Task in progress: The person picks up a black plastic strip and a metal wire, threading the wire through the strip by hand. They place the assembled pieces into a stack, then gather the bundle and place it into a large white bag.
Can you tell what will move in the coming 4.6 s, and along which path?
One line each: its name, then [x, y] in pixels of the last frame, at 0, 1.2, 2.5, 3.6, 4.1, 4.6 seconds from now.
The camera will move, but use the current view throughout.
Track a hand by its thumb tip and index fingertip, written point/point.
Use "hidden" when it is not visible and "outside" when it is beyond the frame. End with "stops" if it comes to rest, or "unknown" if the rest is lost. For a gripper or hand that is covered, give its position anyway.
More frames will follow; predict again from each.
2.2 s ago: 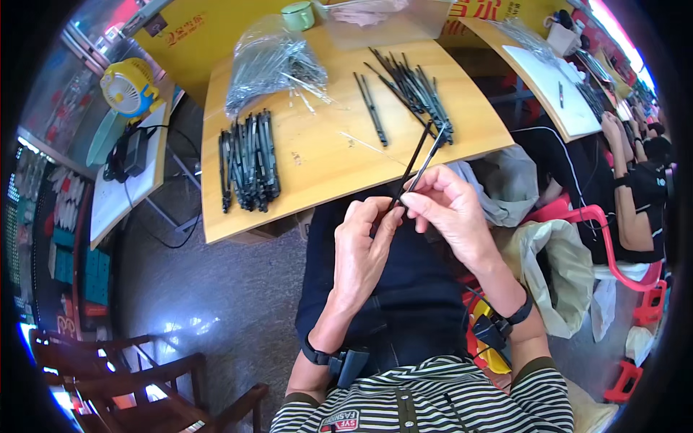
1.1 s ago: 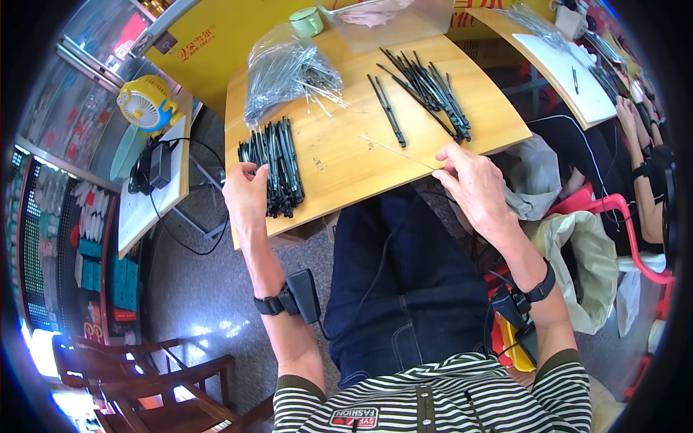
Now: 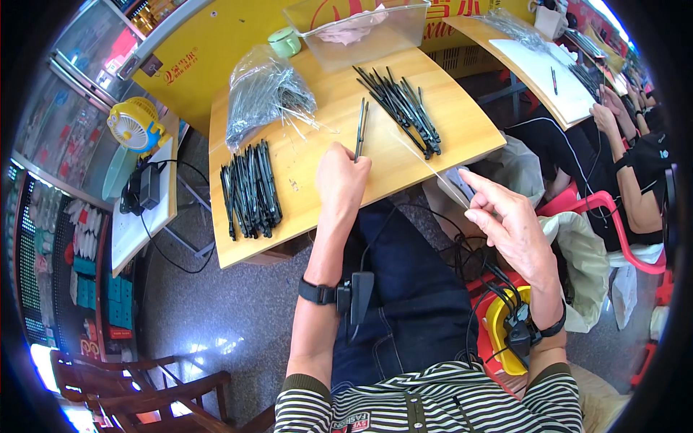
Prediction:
black hinged plastic strip: [361, 135] [377, 202] [381, 195] [388, 192] [384, 194] [402, 189]
thin metal wire: [433, 171] hidden [441, 178] [442, 167] [443, 158] [445, 167]
left hand: [359, 160]/[346, 160] [402, 232]/[393, 220] [406, 240]/[402, 212] [409, 241]/[403, 224] [402, 237]/[395, 225] [407, 233]/[406, 223]
right hand: [475, 215]/[467, 184] [434, 191]/[426, 189] [426, 211]/[414, 214] [448, 181]/[428, 193] [482, 159]/[426, 184] [435, 192]/[430, 198]

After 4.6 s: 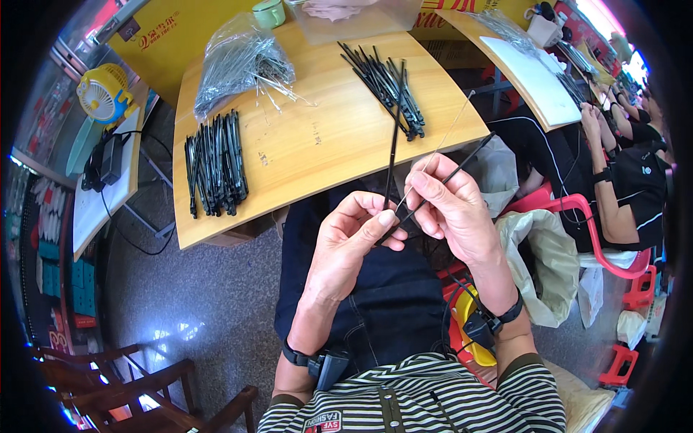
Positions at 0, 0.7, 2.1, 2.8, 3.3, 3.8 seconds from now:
black hinged plastic strip: [391, 168] [400, 162] [384, 172] [381, 171] [381, 168] [369, 160]
thin metal wire: [436, 149] [442, 160] [417, 161] [413, 159] [428, 161] [417, 152]
left hand: [389, 217]/[387, 206] [391, 217]/[388, 216] [383, 204]/[386, 205] unknown
right hand: [423, 175]/[416, 181] [429, 176]/[412, 168] [408, 186]/[409, 188] [411, 184]/[399, 182] [413, 181]/[402, 184] [411, 183]/[396, 181]

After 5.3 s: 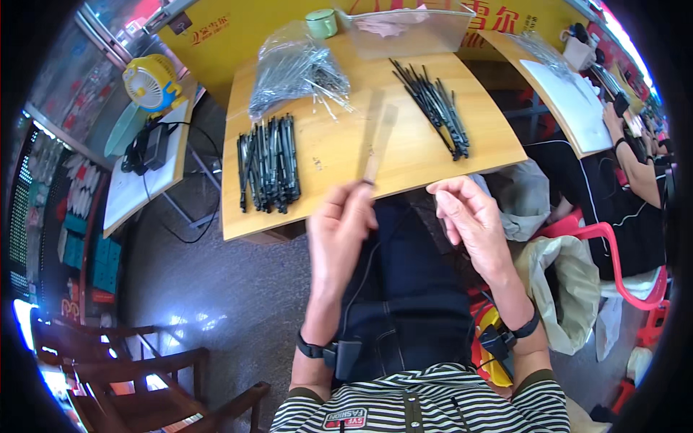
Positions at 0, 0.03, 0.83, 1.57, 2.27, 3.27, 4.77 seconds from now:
black hinged plastic strip: [374, 146] [344, 146] hidden hidden hidden hidden hidden
bundle of black plastic strips: [269, 165] [269, 165] [264, 162] [321, 203] [381, 101] [371, 105] [478, 207]
left hand: [374, 198]/[379, 195] [345, 187]/[351, 186] [290, 151]/[241, 154] [340, 228]/[297, 207] [381, 166]/[345, 111] [372, 165]/[351, 118] [466, 215]/[476, 212]
right hand: [443, 195]/[433, 194] [442, 194]/[432, 194] [297, 181]/[292, 168] [316, 199]/[301, 208] [356, 133]/[357, 115] [360, 139]/[369, 114] [484, 217]/[482, 218]

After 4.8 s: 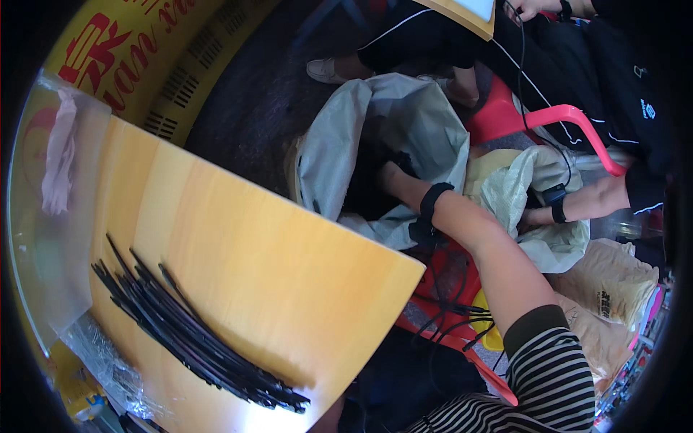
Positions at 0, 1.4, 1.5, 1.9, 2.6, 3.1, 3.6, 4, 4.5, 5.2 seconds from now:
large white woven bag: [379, 160] [379, 160] [379, 160] [375, 161] [383, 162] [370, 162] [365, 159] [353, 161] [366, 150] [371, 155]
left hand: [369, 255]/[377, 244] [346, 252]/[349, 241] [333, 252]/[335, 242] [341, 249]/[341, 241] unknown
right hand: [386, 176]/[384, 175] [375, 201]/[380, 191] [375, 200]/[390, 193] [414, 149]/[428, 124] [434, 185]/[432, 190] [444, 180]/[443, 190] [450, 184]/[453, 189] [340, 104]/[325, 74] [375, 66]/[374, 61] [434, 131]/[442, 127]

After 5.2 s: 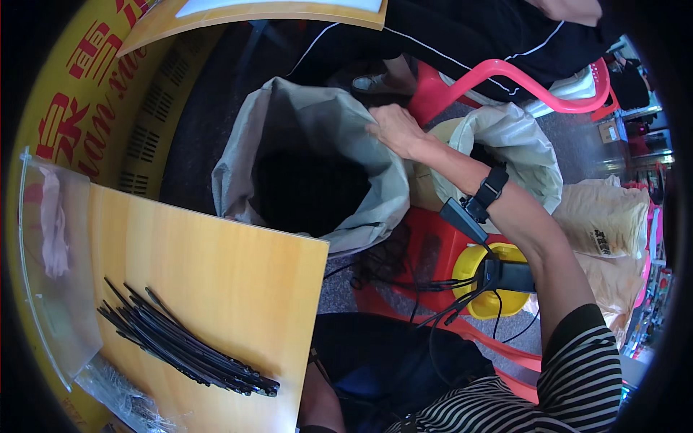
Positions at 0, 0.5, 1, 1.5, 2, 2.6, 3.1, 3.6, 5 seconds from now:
left hand: [292, 207]/[288, 209] [289, 239]/[286, 241] [317, 240]/[325, 243] [315, 252]/[325, 258] [314, 248]/[328, 263] [304, 248]/[313, 266] [274, 331]/[282, 334] [277, 341]/[279, 339] [280, 332]/[283, 330]
right hand: [364, 130]/[372, 123] [368, 144]/[397, 118] [383, 203]/[385, 209] [395, 196]/[396, 207] [394, 197]/[400, 207] [483, 115]/[481, 130] [469, 153]/[472, 158] [469, 193]/[478, 184] [461, 180]/[470, 177]

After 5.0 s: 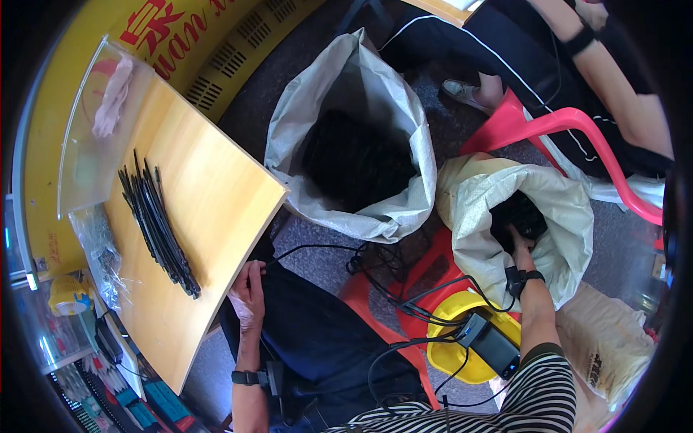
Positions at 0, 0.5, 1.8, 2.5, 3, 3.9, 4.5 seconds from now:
bundle of black plastic strips: hidden hidden hidden hidden [520, 226] [550, 214] [598, 257]
left hand: [255, 263]/[259, 264] [256, 264]/[258, 264] [257, 261]/[257, 265] [260, 260]/[257, 262] [262, 259]/[261, 264] [275, 259]/[270, 253] [281, 306]/[283, 285]
right hand: [507, 227]/[518, 231] [507, 229]/[528, 238] [512, 224]/[526, 247] [516, 224]/[524, 239] [528, 242]/[534, 216] [573, 201]/[560, 192] [631, 243]/[624, 208]

